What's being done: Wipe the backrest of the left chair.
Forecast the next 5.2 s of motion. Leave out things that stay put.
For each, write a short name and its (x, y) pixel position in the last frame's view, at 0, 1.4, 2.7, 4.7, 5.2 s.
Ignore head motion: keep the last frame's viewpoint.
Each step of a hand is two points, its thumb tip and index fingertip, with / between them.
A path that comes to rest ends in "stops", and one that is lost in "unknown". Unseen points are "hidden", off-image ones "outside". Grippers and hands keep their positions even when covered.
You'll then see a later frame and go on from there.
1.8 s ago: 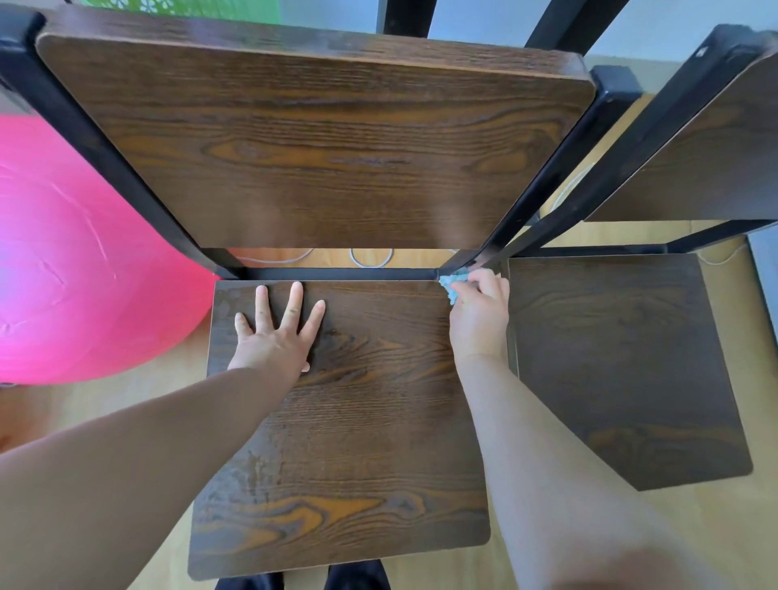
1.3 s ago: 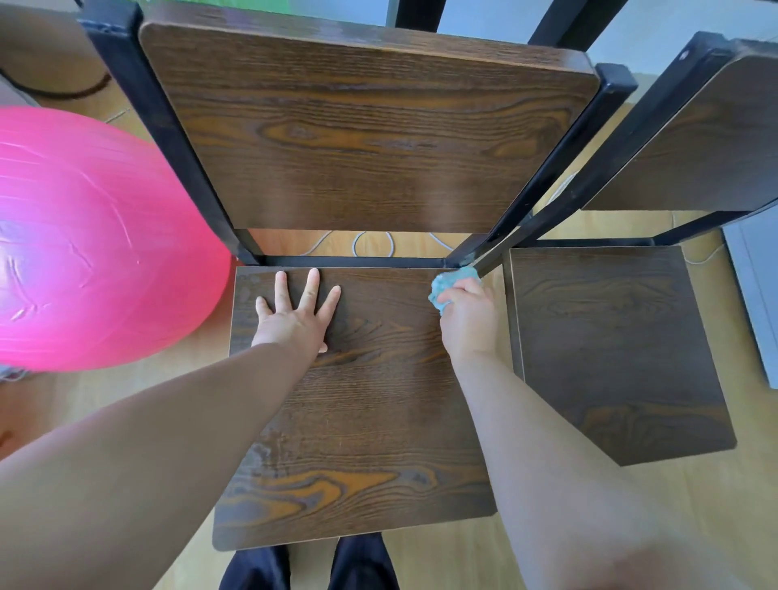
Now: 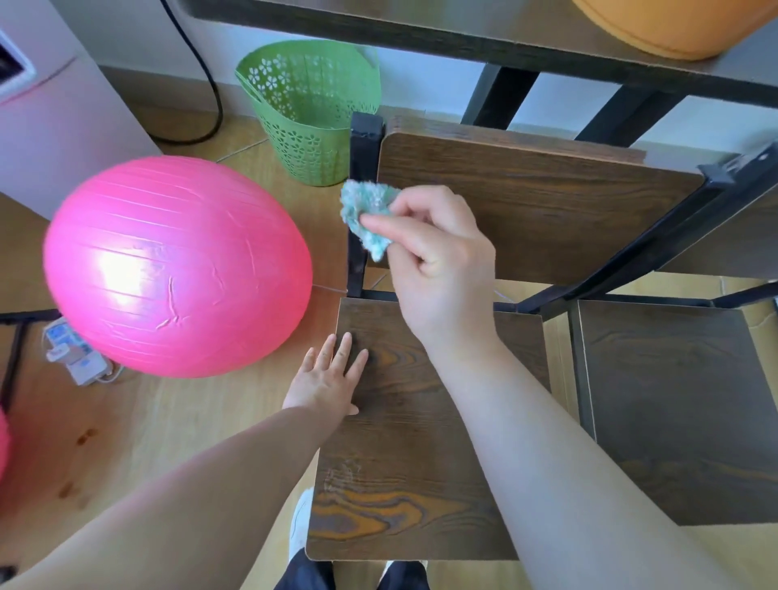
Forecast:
small light blue rag: (366, 213) (383, 282) (364, 306) hidden (480, 305)
right hand: (403, 224)/(381, 216) (389, 293)/(383, 282) (371, 312)/(369, 308) unknown

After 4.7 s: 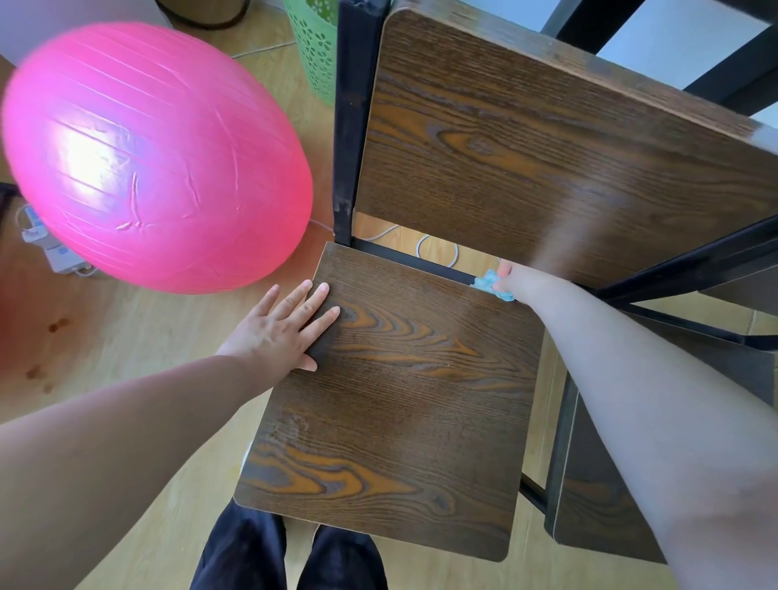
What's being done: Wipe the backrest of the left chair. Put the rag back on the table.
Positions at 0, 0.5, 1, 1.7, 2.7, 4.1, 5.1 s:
small light blue rag: hidden (482, 283) (397, 255) (363, 248) (357, 249) (374, 290) hidden
left hand: (320, 358)/(333, 301) (320, 357)/(333, 301) (320, 357)/(333, 301) (322, 358)/(335, 302) (320, 359)/(335, 302) (335, 345)/(331, 276) unknown

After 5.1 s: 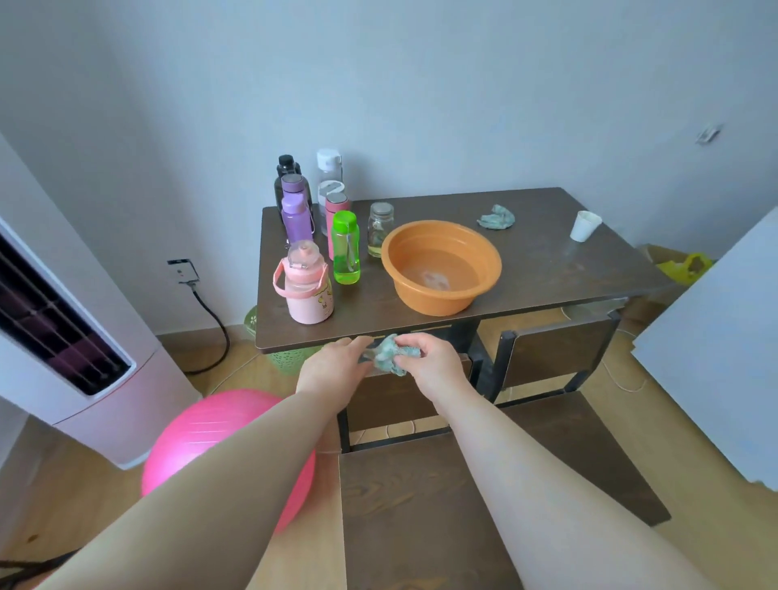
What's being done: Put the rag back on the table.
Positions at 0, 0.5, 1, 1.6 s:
small light blue rag: (389, 355) (445, 320) (563, 288) (579, 280)
left hand: (370, 357)/(369, 338) (416, 322)/(410, 301) (522, 285)/(505, 273) (543, 279)/(535, 266)
right hand: (396, 354)/(396, 334) (450, 317)/(450, 301) (570, 283)/(565, 271) (584, 275)/(582, 269)

